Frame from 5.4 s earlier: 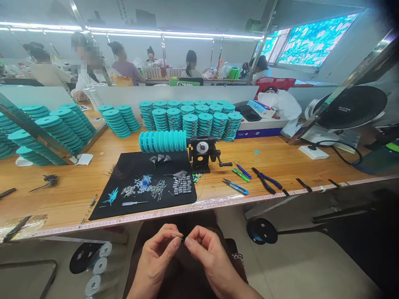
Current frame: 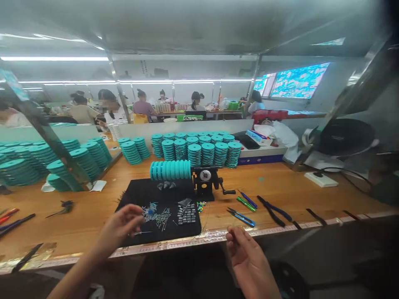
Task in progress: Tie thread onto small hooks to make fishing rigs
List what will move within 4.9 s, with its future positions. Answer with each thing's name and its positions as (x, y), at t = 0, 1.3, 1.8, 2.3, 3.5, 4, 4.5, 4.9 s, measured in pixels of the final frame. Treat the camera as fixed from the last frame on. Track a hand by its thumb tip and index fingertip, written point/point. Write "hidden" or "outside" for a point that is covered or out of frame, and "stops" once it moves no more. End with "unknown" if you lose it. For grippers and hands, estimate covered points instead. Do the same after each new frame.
thin fishing line rig with small blue sleeve: (229, 232) hidden hidden (198, 263) (195, 286) (200, 290) stops

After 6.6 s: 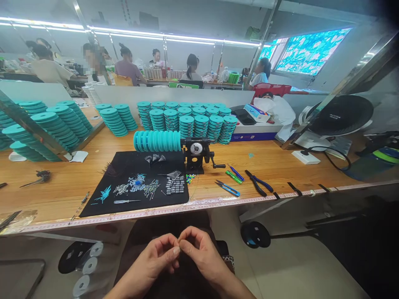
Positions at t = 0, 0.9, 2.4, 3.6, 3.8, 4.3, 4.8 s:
thin fishing line rig with small blue sleeve: (179, 243) (169, 226) (169, 232) (167, 237) (167, 236) (167, 237) (170, 238)
left hand: (181, 248)/(179, 255) (170, 231)/(171, 231) (170, 236)/(175, 239) (170, 232)/(165, 247) (170, 233)/(166, 248) (169, 235)/(168, 245) (171, 239)/(169, 252)
right hand: (179, 241)/(180, 243) (176, 245)/(176, 250) (179, 244)/(172, 247) (163, 259)/(167, 257) (163, 255)/(167, 256) (166, 249)/(167, 251) (166, 254)/(175, 249)

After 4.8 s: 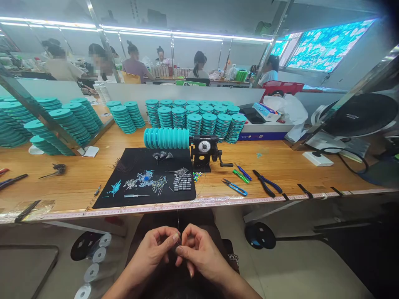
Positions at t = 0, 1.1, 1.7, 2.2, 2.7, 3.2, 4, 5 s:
thin fishing line rig with small blue sleeve: (179, 233) (177, 234) (181, 240) (186, 246) (185, 247) (186, 244) (186, 247) (185, 248)
right hand: (176, 248)/(183, 244) (178, 256)/(177, 252) unknown

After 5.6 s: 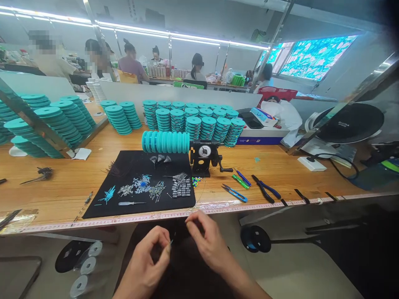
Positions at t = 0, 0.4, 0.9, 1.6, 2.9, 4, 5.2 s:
thin fishing line rig with small blue sleeve: (171, 242) (159, 230) (196, 215) (197, 212) (196, 207) (198, 210) (206, 208)
left hand: (170, 244)/(166, 255) (155, 236)/(156, 239) (198, 215)/(193, 223) (200, 211)/(196, 219) (192, 214)/(203, 214) (194, 210)/(195, 216) (200, 210)/(203, 214)
right hand: (189, 227)/(187, 230) (191, 215)/(188, 219) (200, 230)/(197, 232) (203, 218)/(202, 215) (192, 203)/(191, 204) (202, 216)/(202, 218) (212, 191)/(210, 194)

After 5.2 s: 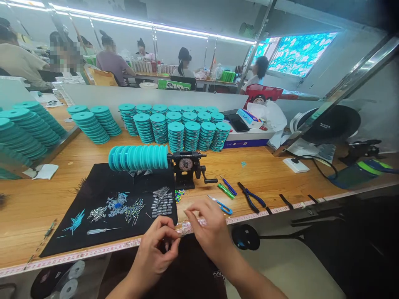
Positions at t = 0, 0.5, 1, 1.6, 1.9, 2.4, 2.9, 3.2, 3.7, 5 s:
thin fishing line rig with small blue sleeve: (182, 235) (178, 237) (181, 234) (177, 234) (176, 235) (178, 233) (177, 230) (176, 232) (179, 227) (177, 229)
left hand: (177, 237)/(179, 242) (173, 237)/(173, 243) (174, 242)/(181, 246) (176, 237)/(173, 243) (173, 240)/(172, 247) (172, 240)/(174, 246) (177, 236)/(173, 243) (172, 239)/(172, 246) (175, 235)/(173, 241) (179, 228)/(175, 233)
right hand: (189, 215)/(187, 218) (181, 246)/(179, 252) (174, 221)/(174, 224) (175, 249)/(176, 251) (184, 238)/(177, 242) (177, 219)/(177, 222) (177, 248)/(177, 251) (179, 229)/(174, 233) (187, 216)/(185, 221) (179, 223)/(177, 230)

